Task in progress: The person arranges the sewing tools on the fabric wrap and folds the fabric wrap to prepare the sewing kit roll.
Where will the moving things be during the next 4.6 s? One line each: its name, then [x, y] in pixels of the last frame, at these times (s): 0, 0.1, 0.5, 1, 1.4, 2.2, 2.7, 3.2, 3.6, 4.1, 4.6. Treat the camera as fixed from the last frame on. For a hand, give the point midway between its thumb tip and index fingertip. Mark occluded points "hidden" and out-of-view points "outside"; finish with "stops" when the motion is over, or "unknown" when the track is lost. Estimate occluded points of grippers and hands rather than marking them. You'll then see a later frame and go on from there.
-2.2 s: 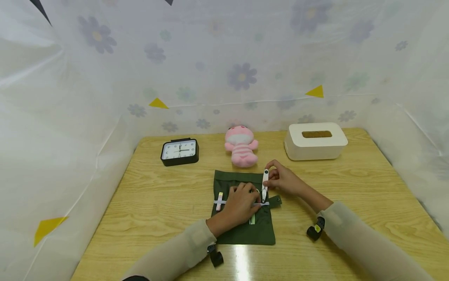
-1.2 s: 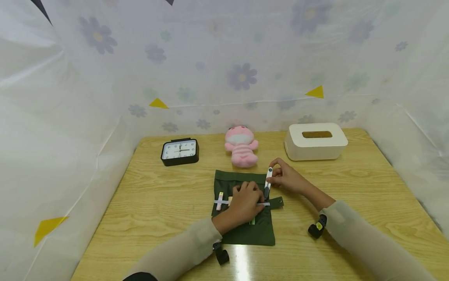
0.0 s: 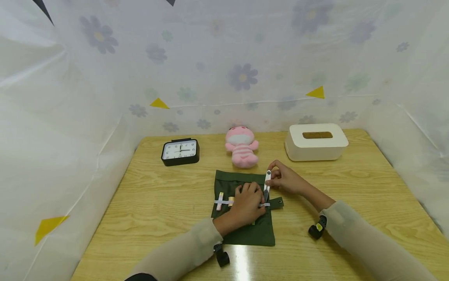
white thread snips: [267, 186] [267, 187] [265, 190] [264, 193] [264, 194] [264, 200] [264, 202] [264, 203] [264, 208] [264, 212] [264, 215]
right hand: [269, 176] [268, 177] [266, 181] [264, 184] [265, 186] [264, 188] [265, 191] [266, 192] [265, 196] [265, 200] [265, 201]

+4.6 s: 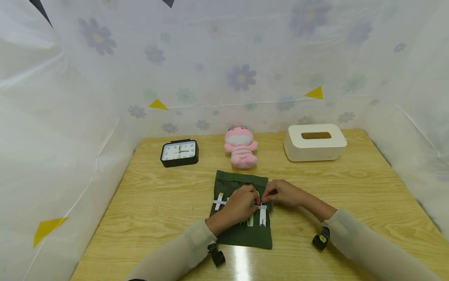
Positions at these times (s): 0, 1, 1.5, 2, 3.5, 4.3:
white thread snips: [263, 215] [263, 216] [263, 216] [263, 216] [262, 199] [257, 185]
left hand: [261, 207] [242, 188] [225, 176] [224, 178] [208, 205] [214, 209]
right hand: [265, 201] [276, 192] [273, 216] [265, 239] [280, 206] [276, 184]

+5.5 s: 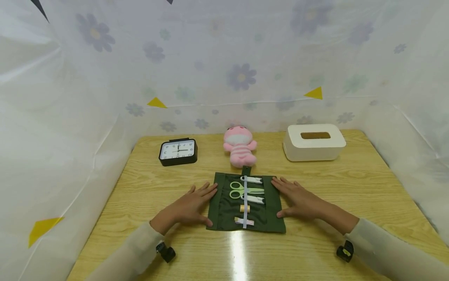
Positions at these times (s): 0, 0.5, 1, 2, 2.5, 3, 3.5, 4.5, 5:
dark green fabric wrap: [246, 203] [246, 203] [247, 203] [245, 198] [245, 196] [245, 196] [245, 196] [245, 192] [245, 191]

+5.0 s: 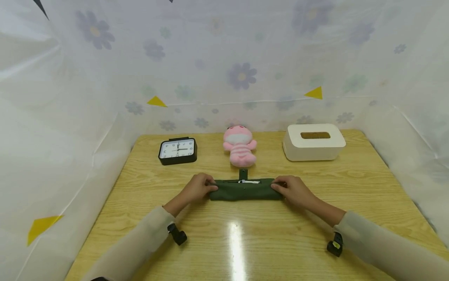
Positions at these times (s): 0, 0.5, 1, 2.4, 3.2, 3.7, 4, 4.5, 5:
left hand: [219, 189] [220, 188] [229, 186] [241, 194] [239, 188] stops
right hand: [273, 186] [272, 183] [269, 188] [248, 173] [246, 179] [247, 180] [245, 180] [246, 181] [245, 185]

